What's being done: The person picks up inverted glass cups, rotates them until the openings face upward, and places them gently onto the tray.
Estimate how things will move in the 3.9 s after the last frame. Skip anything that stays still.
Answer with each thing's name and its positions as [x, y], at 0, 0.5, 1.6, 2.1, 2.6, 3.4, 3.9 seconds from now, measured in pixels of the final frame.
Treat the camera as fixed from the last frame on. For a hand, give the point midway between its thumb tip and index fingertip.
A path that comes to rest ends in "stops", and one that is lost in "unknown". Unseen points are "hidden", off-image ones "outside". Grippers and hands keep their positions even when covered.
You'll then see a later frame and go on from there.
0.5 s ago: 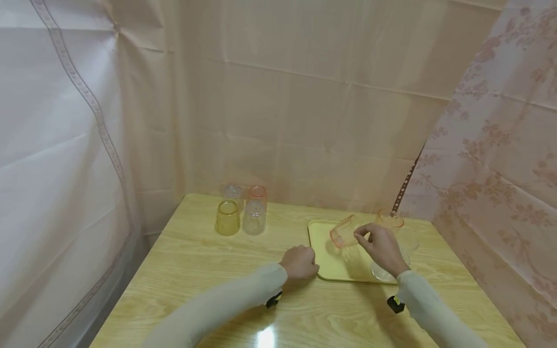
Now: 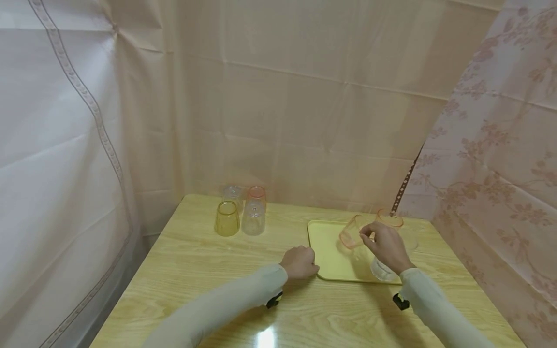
pink glass cup: [354, 233] [362, 237] [367, 239] [368, 239] stops
right hand: [362, 235] [368, 240] [371, 244] [374, 244] [368, 239] [341, 257] [329, 272]

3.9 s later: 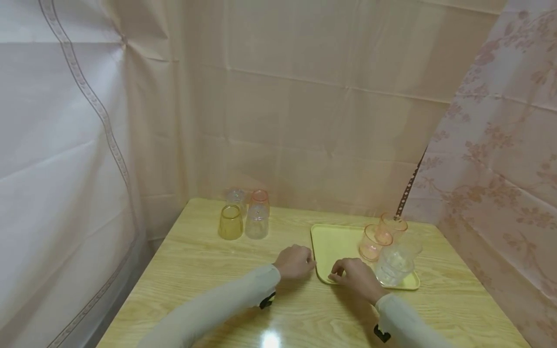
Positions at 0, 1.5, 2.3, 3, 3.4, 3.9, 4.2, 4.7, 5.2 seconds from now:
left hand: [312, 264] [276, 231] [250, 212] [236, 210] [236, 212] [236, 213] [236, 212] [235, 213] [233, 221]

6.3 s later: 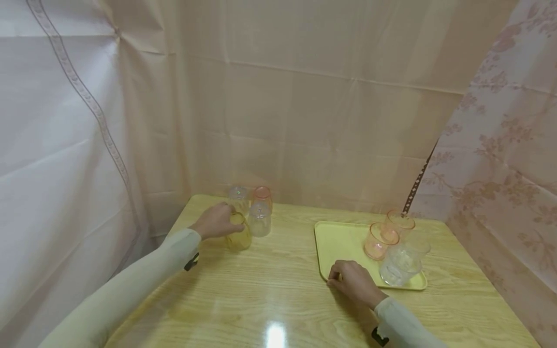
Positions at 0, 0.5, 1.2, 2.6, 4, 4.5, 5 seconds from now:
yellow glass cup: [238, 232] [245, 237] [262, 243] [286, 247] [306, 245] [310, 246] [323, 238]
left hand: [238, 225] [244, 230] [259, 237] [280, 235] [296, 239] [297, 245] [296, 254]
right hand: [330, 282] [330, 282] [329, 282] [324, 278] [323, 252] [328, 247] [337, 239]

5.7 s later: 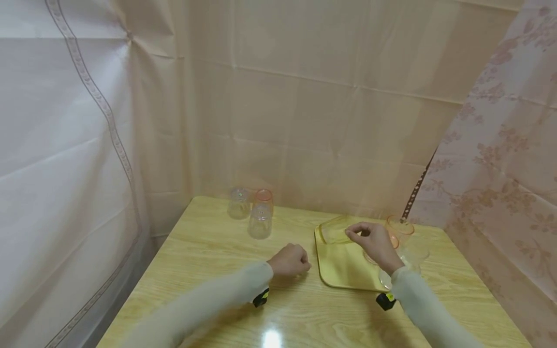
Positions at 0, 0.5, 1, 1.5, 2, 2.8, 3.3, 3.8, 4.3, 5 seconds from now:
yellow glass cup: [336, 231] [339, 225] [345, 222] [352, 221] [356, 221] [358, 225] stops
left hand: [307, 269] [311, 270] [316, 273] stops
right hand: [347, 233] [348, 228] [353, 224] [359, 223] [363, 224] [366, 229] [363, 229] [363, 230] [360, 228] [345, 247]

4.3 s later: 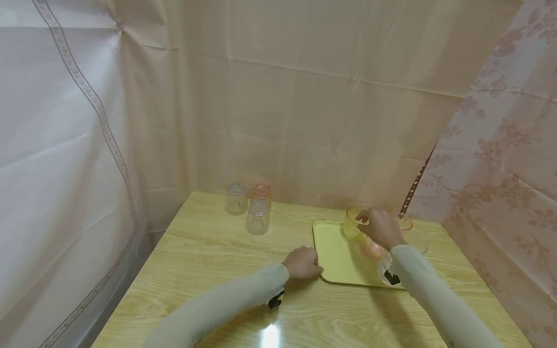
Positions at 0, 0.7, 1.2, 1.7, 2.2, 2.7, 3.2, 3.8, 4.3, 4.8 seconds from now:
left hand: [316, 271] [317, 271] [317, 272] [317, 271] [317, 271] [316, 271] [308, 257] [291, 231] [278, 215] [269, 204]
right hand: [358, 225] [343, 243] [334, 259] [327, 275] stops

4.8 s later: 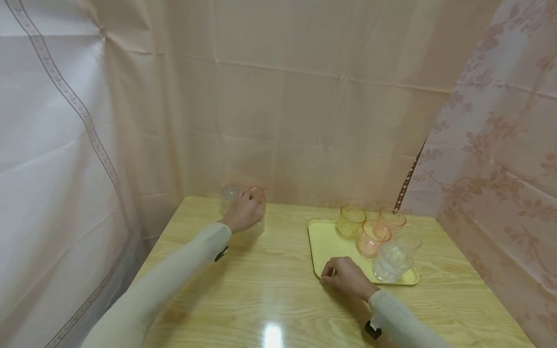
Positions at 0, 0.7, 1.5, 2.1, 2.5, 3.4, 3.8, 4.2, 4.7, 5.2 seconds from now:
clear glass cup: [255, 222] [255, 221] [255, 219] [255, 220] [254, 222] [261, 227] [265, 231] [271, 235] [277, 239] [285, 244]
left hand: [263, 206] [261, 214] [261, 212] [261, 215] [261, 217] [265, 221] [268, 222] [272, 224] [277, 229] [286, 237]

